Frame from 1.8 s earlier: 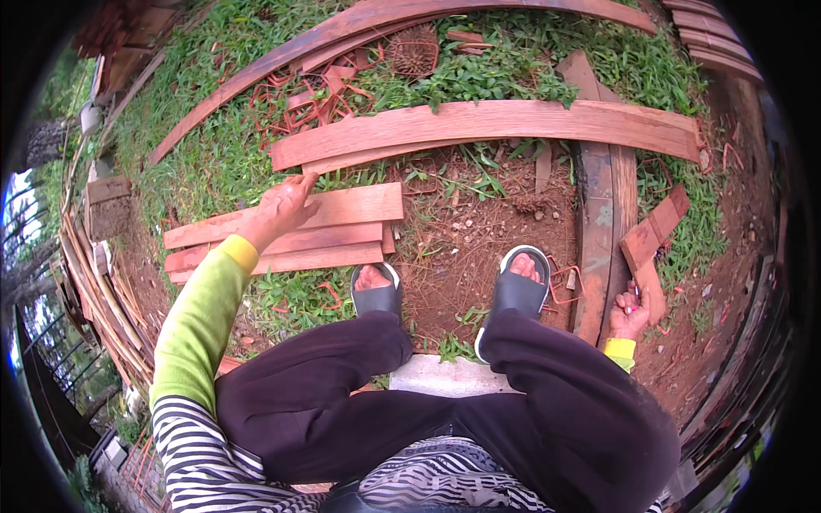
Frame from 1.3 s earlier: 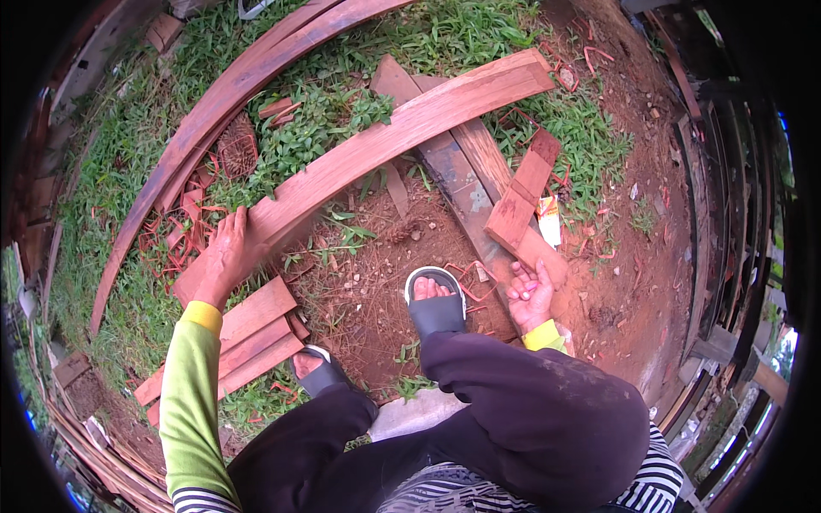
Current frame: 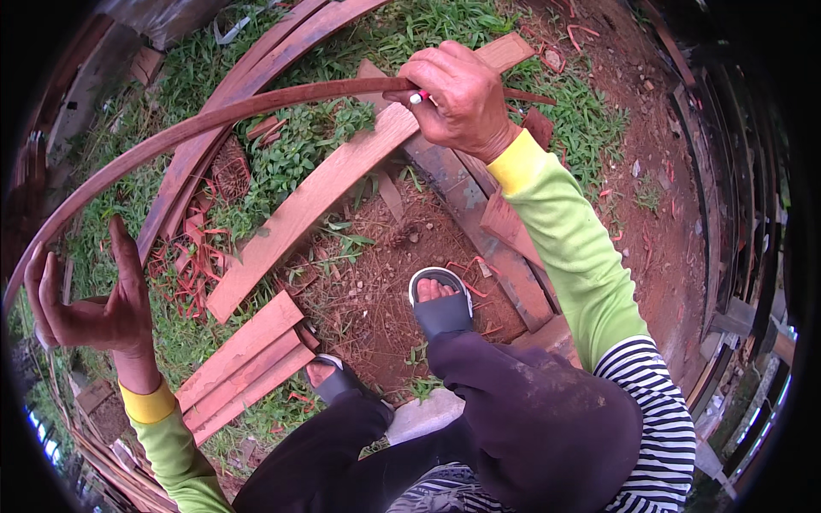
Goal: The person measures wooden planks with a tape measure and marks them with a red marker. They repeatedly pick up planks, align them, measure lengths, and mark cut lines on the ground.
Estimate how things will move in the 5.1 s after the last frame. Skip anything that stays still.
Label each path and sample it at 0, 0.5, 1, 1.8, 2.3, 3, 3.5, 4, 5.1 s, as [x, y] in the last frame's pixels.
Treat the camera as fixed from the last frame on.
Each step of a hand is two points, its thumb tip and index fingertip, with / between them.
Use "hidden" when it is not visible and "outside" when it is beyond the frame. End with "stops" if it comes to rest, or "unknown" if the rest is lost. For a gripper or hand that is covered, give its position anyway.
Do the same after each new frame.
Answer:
reddish wooden plank: [218, 118] [167, 202] [93, 368] [339, 200] [351, 224] [351, 224] [351, 224] [351, 224] [360, 218]
pale pinkish wooden plank: [349, 164] [349, 164] [349, 164] [349, 164] [337, 170] [239, 118] [89, 62] [73, 230] [316, 163]
wooden try square: [511, 212] [511, 212] [511, 212] [511, 212] [511, 212] [511, 212] [511, 212] [511, 212] [512, 192]
red marker with white end: [408, 97] [317, 193] [549, 163] [531, 227] [533, 225] [427, 81] [488, 100] [553, 128] [527, 234]
right hand: [406, 94]/[407, 79] [270, 181]/[271, 150] [525, 149]/[512, 147] [526, 221]/[526, 211] [524, 218]/[525, 211] [426, 87]/[422, 57] [238, 9]/outside [523, 99]/[502, 106] [518, 254]/[530, 211]

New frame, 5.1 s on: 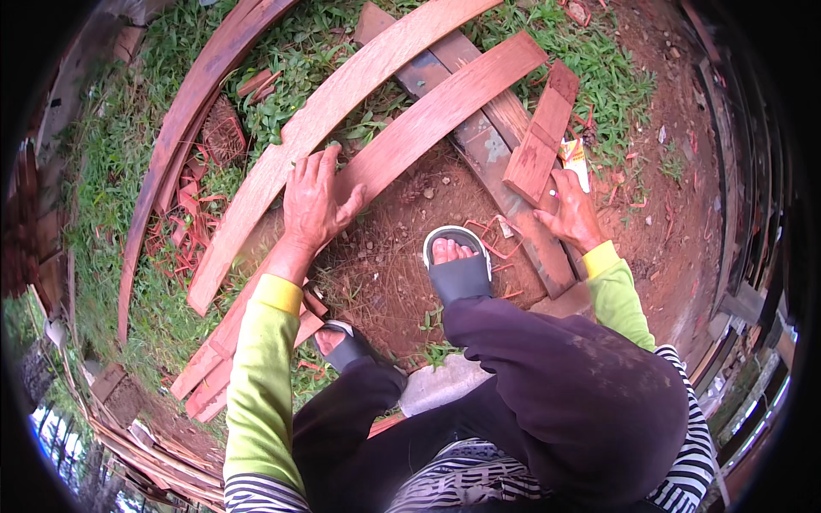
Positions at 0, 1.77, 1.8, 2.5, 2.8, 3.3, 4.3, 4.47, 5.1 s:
reddish wooden plank: [369, 174] [400, 158] [401, 157] [414, 143] [427, 138] [425, 137] [424, 134] [425, 134] [410, 140]
wooden try square: [539, 147] [408, 152] [410, 152] [404, 151] stops
red marker with white end: [553, 194] [473, 180] [476, 180] [471, 197] [462, 196] [462, 198] [464, 196] stops
left hand: [356, 186]/[331, 140] [397, 151]/[371, 148] [395, 149]/[370, 149] [382, 138]/[367, 156] [388, 138]/[364, 152] [379, 142]/[358, 150] [383, 142]/[361, 147] [384, 141]/[365, 149] [387, 139]/[368, 154]
right hand: [542, 215]/[556, 169] [479, 181]/[461, 150] [480, 181]/[466, 150] [450, 187]/[452, 202] stops

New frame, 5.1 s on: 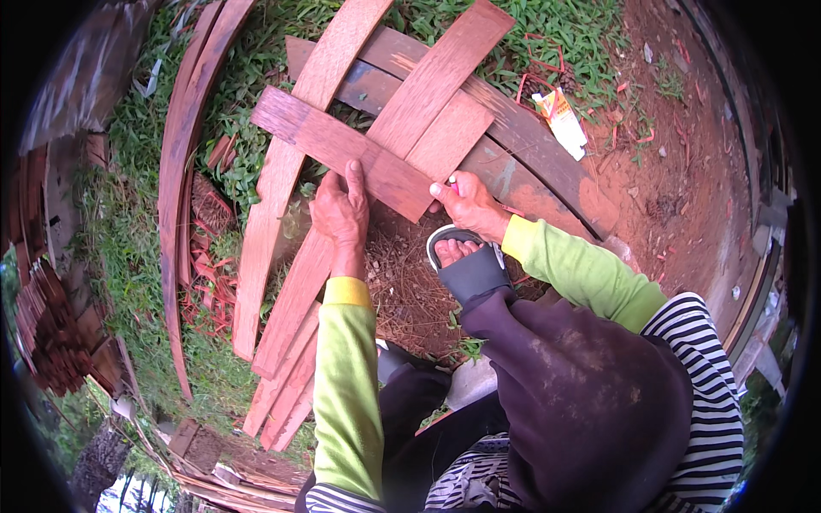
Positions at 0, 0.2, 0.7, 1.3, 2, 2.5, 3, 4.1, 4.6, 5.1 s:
red marker with white end: [453, 185] [455, 183] [451, 182] [451, 183] [393, 109] [383, 115] [400, 127] [378, 118] [412, 140] [385, 118]
right hand: [432, 188]/[437, 198] [432, 188]/[436, 199] [433, 185]/[440, 195] [433, 185]/[445, 198] [378, 115]/[375, 123] [374, 125]/[368, 126] [393, 139]/[390, 139] [372, 127]/[366, 126] [401, 148]/[399, 146] [378, 129]/[375, 128]

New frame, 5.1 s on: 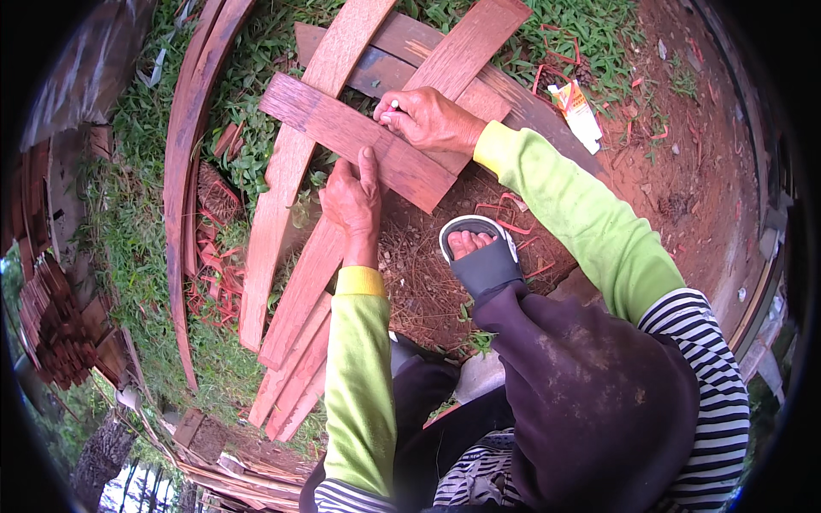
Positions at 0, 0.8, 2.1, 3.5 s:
reddish wooden plank: [368, 160] [342, 220] [291, 369] [289, 331]
pale pinkish wooden plank: [295, 146] [295, 146] [295, 146] [314, 137]
wooden try square: [385, 156] [392, 138] [541, 110] [535, 129]
red marker with white end: [393, 108] [454, 139] hidden [551, 184]
left hand: [367, 149]/[355, 173] [417, 178]/[357, 152] [285, 402]/[261, 382] [283, 257]/[246, 230]
right hand: [386, 119]/[382, 117] [481, 153]/[425, 119] [565, 139]/[577, 109] [541, 203]/[553, 155]

